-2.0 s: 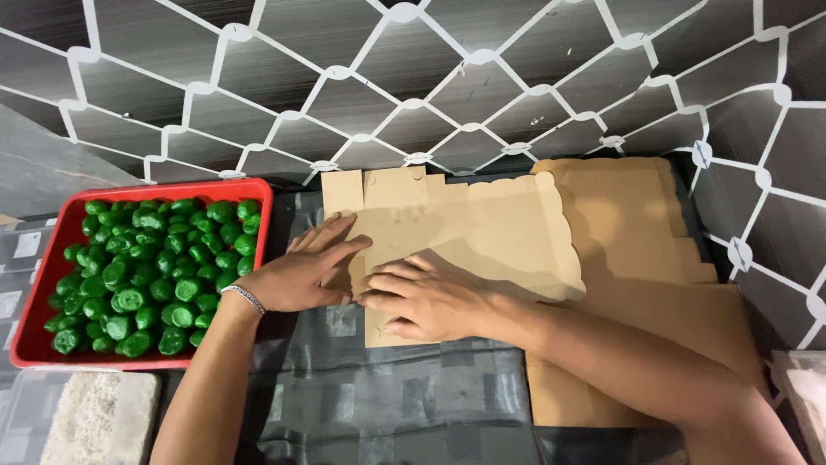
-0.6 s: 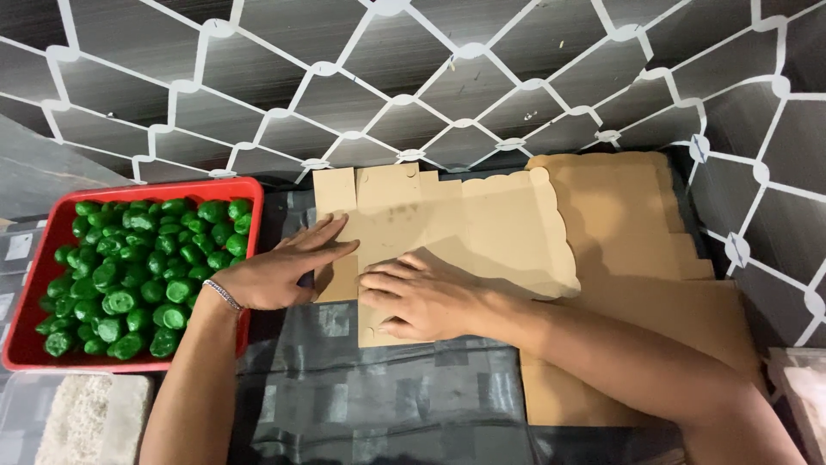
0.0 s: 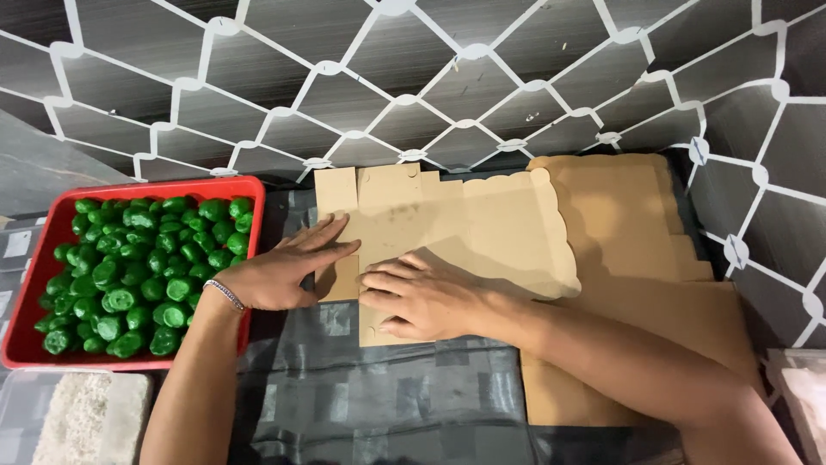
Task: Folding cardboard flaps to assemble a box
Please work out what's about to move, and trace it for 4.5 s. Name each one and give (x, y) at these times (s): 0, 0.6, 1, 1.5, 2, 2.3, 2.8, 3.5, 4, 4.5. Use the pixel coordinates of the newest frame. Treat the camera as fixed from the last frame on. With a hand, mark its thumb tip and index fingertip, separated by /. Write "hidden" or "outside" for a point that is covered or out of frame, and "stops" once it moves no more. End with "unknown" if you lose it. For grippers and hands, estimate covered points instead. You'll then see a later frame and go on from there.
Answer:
left hand: (314, 299)/(360, 248) (338, 305)/(359, 249) (323, 300)/(356, 251) (339, 299)/(354, 253) (348, 301)/(352, 251) (339, 299)/(352, 252) (327, 294)/(355, 245) (329, 301)/(356, 247) (337, 297)/(355, 246) (328, 274)/(356, 249)

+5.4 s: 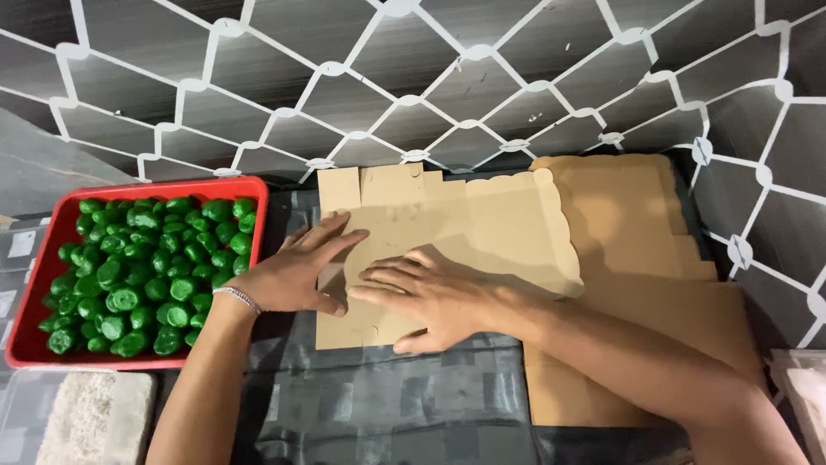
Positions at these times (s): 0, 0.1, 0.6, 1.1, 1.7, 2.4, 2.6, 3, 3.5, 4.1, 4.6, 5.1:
left hand: (348, 316)/(362, 234) (342, 319)/(361, 236) (340, 315)/(358, 235) (341, 315)/(373, 245) (360, 291)/(357, 267) (365, 275)/(346, 249) (389, 286)/(353, 244) (374, 293)/(348, 253) (385, 292)/(368, 263) (377, 291)/(373, 264) (377, 295)/(370, 264) (366, 299)/(371, 262)
right hand: (395, 350)/(354, 296) (397, 343)/(353, 297) (401, 273)/(372, 242) (402, 279)/(384, 279) (397, 295)/(389, 289) (402, 284)/(397, 269) (395, 289)/(392, 267) (400, 290)/(394, 268) (413, 284)/(392, 264) (408, 283)/(394, 276) (408, 282)/(396, 289) (407, 286)/(392, 296)

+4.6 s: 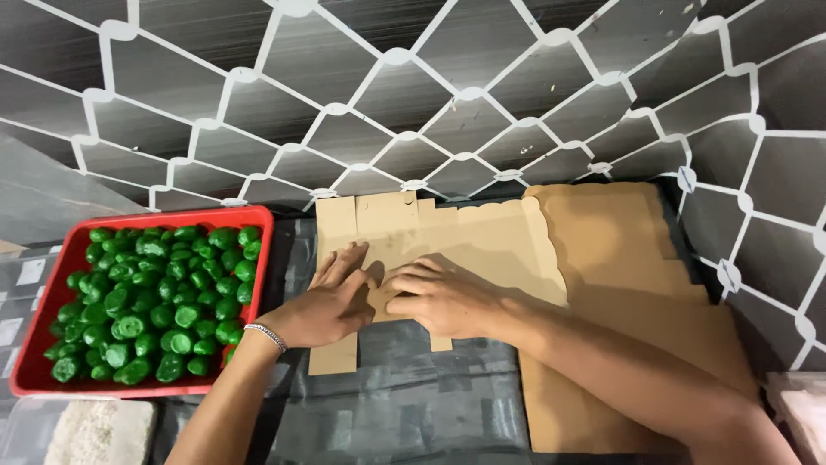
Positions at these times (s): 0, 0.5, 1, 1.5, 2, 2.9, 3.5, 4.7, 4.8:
left hand: (376, 319)/(369, 289) (365, 324)/(370, 287) (365, 322)/(370, 289) (362, 317)/(387, 278) (367, 314)/(380, 286) (367, 316)/(369, 290) (365, 318)/(374, 288) (372, 316)/(376, 278) (370, 320)/(378, 276)
right hand: (406, 307)/(395, 314) (405, 310)/(391, 320) (403, 309)/(389, 323) (407, 311)/(392, 324) (399, 323)/(392, 321) (396, 324)/(385, 314) (397, 323)/(387, 320) (395, 333)/(380, 320) (393, 334)/(384, 321)

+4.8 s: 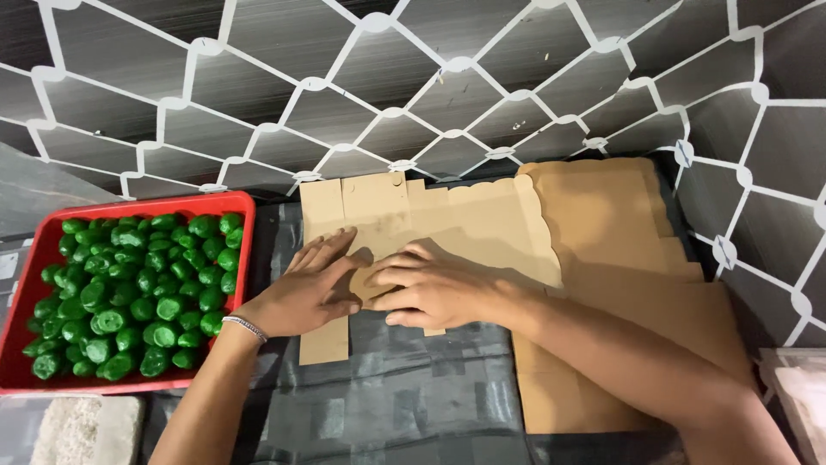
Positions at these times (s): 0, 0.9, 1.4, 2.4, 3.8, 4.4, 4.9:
left hand: (362, 308)/(368, 263) (351, 307)/(356, 240) (350, 310)/(355, 241) (375, 305)/(357, 240) (362, 306)/(360, 244) (363, 310)/(366, 247) (368, 300)/(364, 250)
right hand: (386, 323)/(376, 309) (410, 319)/(396, 308) (398, 339)/(372, 312) (404, 324)/(383, 307) (407, 300)/(379, 280) (409, 298)/(381, 285) (403, 305)/(386, 300)

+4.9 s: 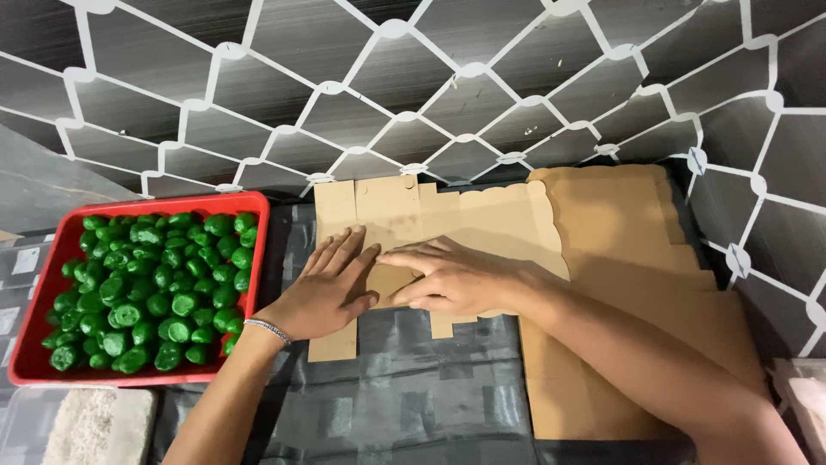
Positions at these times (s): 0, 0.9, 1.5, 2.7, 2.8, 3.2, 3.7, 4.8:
left hand: (377, 300)/(374, 251) (376, 304)/(374, 252) (377, 302)/(376, 250) (354, 308)/(376, 259) (354, 307)/(377, 258) (353, 305)/(378, 259) (382, 310)/(382, 254) (381, 306)/(382, 255)
right hand: (411, 305)/(395, 301) (408, 314)/(399, 307) (410, 320)/(403, 306) (409, 322)/(398, 308) (410, 323)/(400, 306) (411, 324)/(398, 306) (409, 323)/(394, 307) (408, 317)/(397, 303)

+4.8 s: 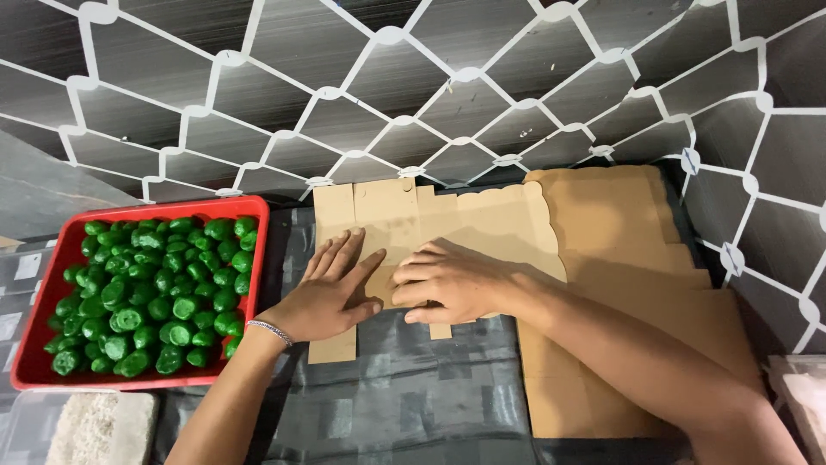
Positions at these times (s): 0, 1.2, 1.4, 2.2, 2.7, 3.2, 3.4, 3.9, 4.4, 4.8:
left hand: (379, 308)/(380, 257) (375, 306)/(381, 255) (377, 308)/(381, 256) (381, 309)/(380, 257) (357, 305)/(379, 260) (356, 312)/(376, 262) (351, 311)/(377, 261) (368, 310)/(378, 260) (379, 302)/(382, 255) (359, 298)/(379, 258)
right hand: (406, 318)/(396, 304) (411, 315)/(391, 307) (415, 299)/(394, 306) (408, 316)/(399, 310) (411, 319)/(392, 306) (408, 317)/(395, 307) (410, 322)/(395, 307) stops

